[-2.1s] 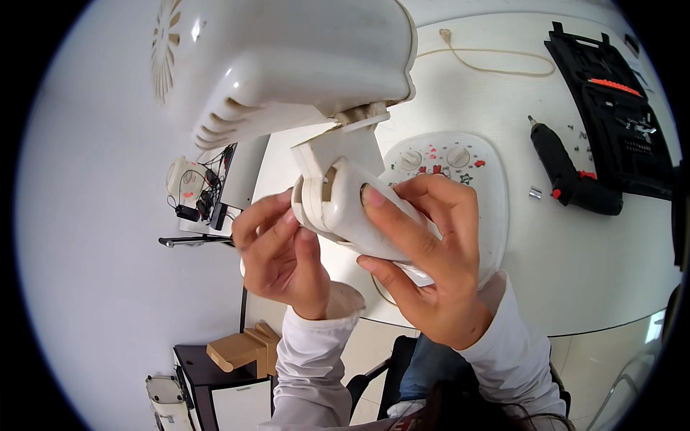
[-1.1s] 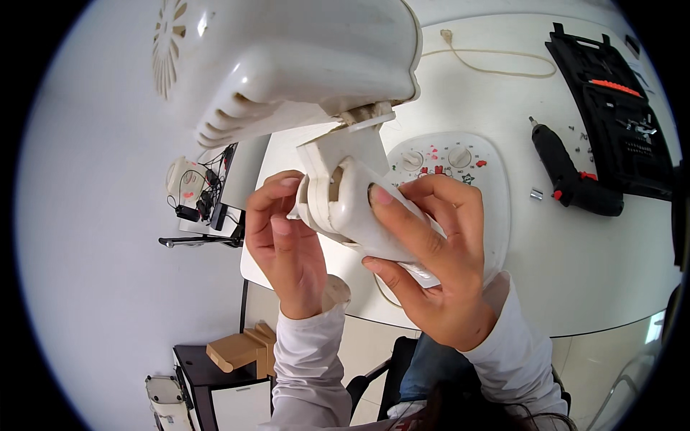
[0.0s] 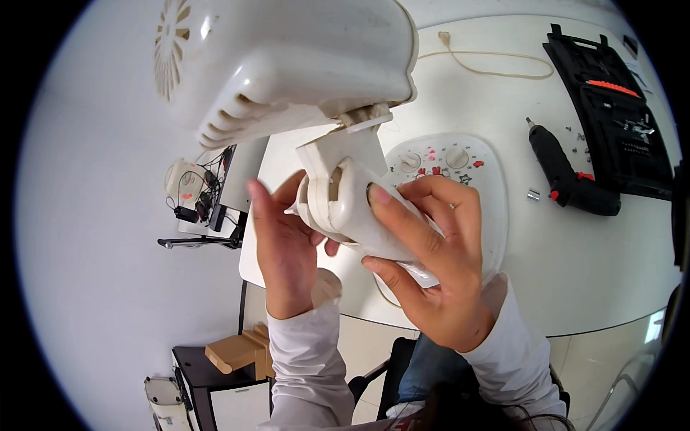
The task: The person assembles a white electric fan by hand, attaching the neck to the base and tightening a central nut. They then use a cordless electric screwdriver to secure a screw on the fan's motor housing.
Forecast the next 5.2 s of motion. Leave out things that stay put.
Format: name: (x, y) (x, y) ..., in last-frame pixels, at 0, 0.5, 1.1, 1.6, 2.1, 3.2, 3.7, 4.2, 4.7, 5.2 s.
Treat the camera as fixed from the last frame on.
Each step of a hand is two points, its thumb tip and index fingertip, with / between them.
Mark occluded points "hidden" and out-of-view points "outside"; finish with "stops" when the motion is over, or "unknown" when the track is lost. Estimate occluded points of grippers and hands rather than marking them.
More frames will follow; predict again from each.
white electric fan body: (350, 172) (346, 172) (352, 171) (361, 173) (366, 174) (365, 178) (371, 185) (373, 190) (384, 176) (386, 179)
white plastic wing nut: (294, 206) (291, 198) (294, 202) (310, 199) (310, 194) (326, 177) (323, 175) (327, 178) (337, 158) (343, 167)
left hand: (242, 186)/(310, 169) (306, 205)/(296, 177) (279, 171)/(340, 193) (327, 204)/(306, 177) (264, 178)/(330, 203) (300, 179)/(333, 183) (312, 148)/(306, 221) (324, 186)/(352, 192) (346, 186)/(335, 152) (345, 182)/(334, 166)
right hand: (374, 260)/(374, 196) (374, 261)/(373, 197) (376, 261)/(377, 196) (382, 260)/(383, 191) (379, 259)/(400, 179) (388, 242)/(389, 170) (382, 241)/(399, 165) (386, 231)/(399, 154) (392, 227)/(410, 144) (396, 225)/(417, 145)

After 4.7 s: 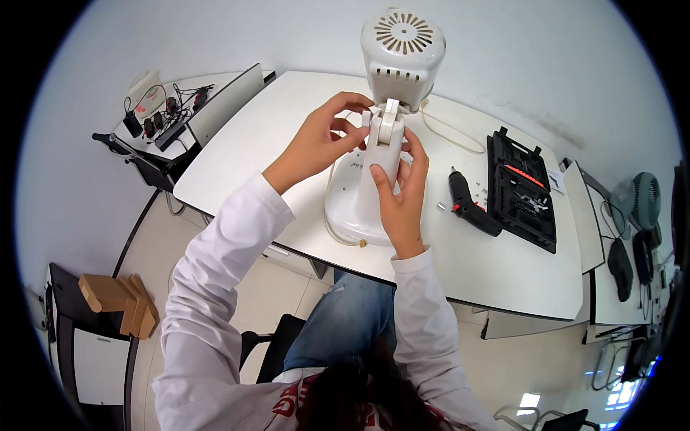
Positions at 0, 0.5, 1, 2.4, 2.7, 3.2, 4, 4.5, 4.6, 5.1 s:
white electric fan body: (386, 138) (387, 140) (392, 142) (299, 134) (312, 142) (337, 131) (340, 125) (347, 129) (343, 122) (382, 108)
black cordless screwdriver: (464, 200) (464, 200) (464, 200) (464, 200) (462, 198) (471, 201) (504, 221) (506, 225) stops
white plastic wing nut: (367, 119) (368, 124) (373, 123) hidden hidden hidden hidden hidden hidden (392, 94)
left hand: (368, 131)/(368, 115) (366, 131)/(368, 119) (359, 170)/(352, 144) (301, 172)/(305, 149) (294, 164)/(308, 144) (336, 144)/(315, 115) (361, 125)/(289, 89) (346, 126)/(291, 89) (337, 128)/(304, 96) (355, 125)/(279, 91)
right hand: (374, 167)/(404, 131) (376, 167)/(407, 133) (387, 177)/(419, 137) (481, 241)/(490, 206) (471, 227)/(475, 195) (475, 230)/(483, 199) (498, 253)/(516, 230) (498, 255)/(517, 231) (497, 256)/(517, 231) (494, 259)/(515, 236)

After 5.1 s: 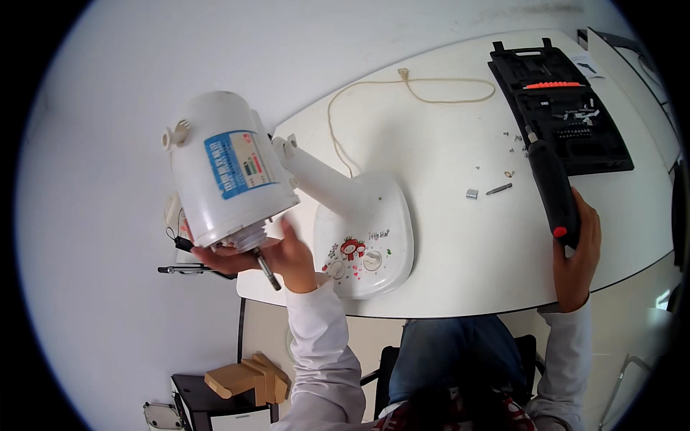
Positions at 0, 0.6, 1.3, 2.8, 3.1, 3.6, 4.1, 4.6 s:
white electric fan body: (296, 167) (308, 156) (296, 159) (260, 182) (262, 186) (273, 197) (296, 190) (283, 172)
black cordless screwdriver: (554, 192) (560, 194) (558, 191) (556, 184) (570, 175) (586, 169) (579, 176) (574, 178)
white plastic wing nut: (289, 148) (297, 141) (291, 142) (261, 159) hidden hidden hidden hidden
left hand: (274, 214)/(193, 241) (210, 214)/(169, 184) (197, 139)/(177, 107) (218, 109)/(187, 72) (230, 110)/(182, 80) (229, 145)/(178, 120) (230, 144)/(188, 111) (199, 148)/(209, 91)
right hand: (562, 228)/(575, 191) (567, 235)/(581, 198) (568, 231)/(581, 194) (572, 222)/(579, 183) (583, 217)/(597, 181) (595, 213)/(613, 182) (592, 215)/(609, 182) (587, 214)/(606, 182)

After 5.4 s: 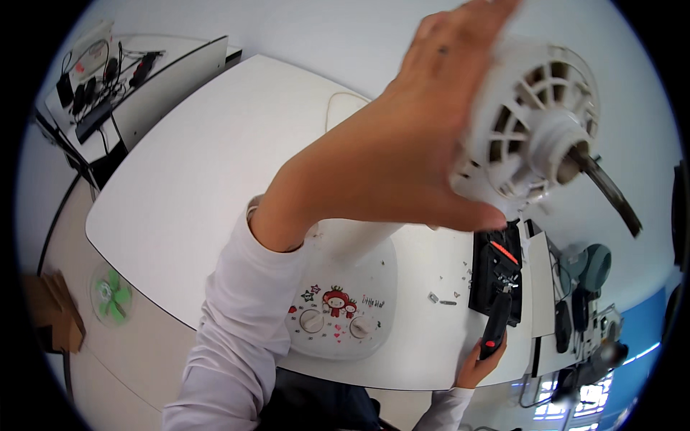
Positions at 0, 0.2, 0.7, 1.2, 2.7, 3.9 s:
white electric fan body: (372, 232) (395, 228) (393, 220) (386, 219) (373, 218) (381, 229)
left hand: (478, 201)/(460, 18) (470, 214)/(457, 32) (443, 203)/(418, 143) (431, 198)/(411, 135) (374, 204)/(377, 145) (384, 216)/(400, 149)

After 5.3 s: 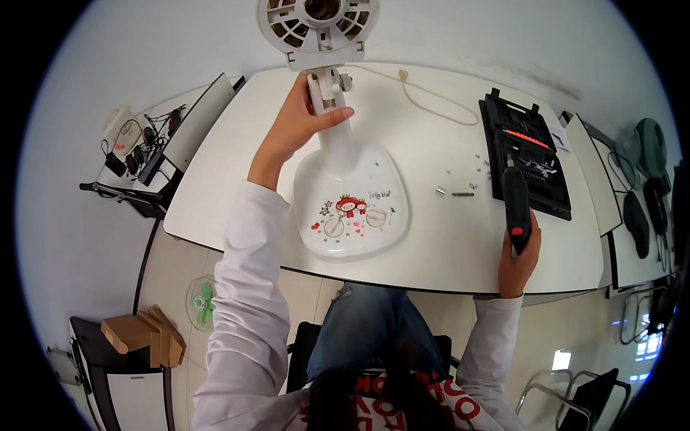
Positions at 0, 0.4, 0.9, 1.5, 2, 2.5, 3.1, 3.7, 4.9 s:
white electric fan body: (335, 133) (337, 135) (340, 125) (342, 128) (345, 126) (338, 124) (336, 119) (335, 115) (331, 122)
left hand: (347, 105)/(336, 74) (345, 101)/(338, 81) (341, 101)/(338, 86) (335, 99)/(336, 91) (338, 101)/(335, 91) (341, 97)/(317, 67) (335, 85)/(326, 72) (320, 55)/(338, 74) (315, 43)/(333, 65)

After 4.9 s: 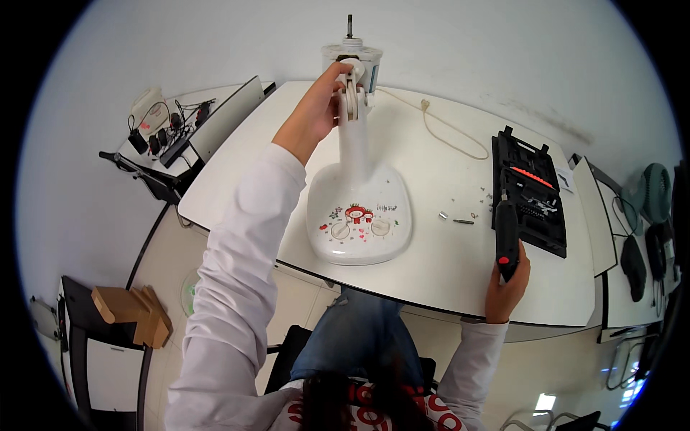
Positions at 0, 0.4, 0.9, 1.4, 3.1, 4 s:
white electric fan body: (354, 138) (354, 139) (355, 141) (355, 136) (355, 147) (363, 156)
left hand: (350, 66)/(362, 87) (347, 62)/(360, 85) (352, 69)/(356, 79) (354, 80)/(358, 73) (366, 116)/(354, 89) (352, 160)/(355, 147)

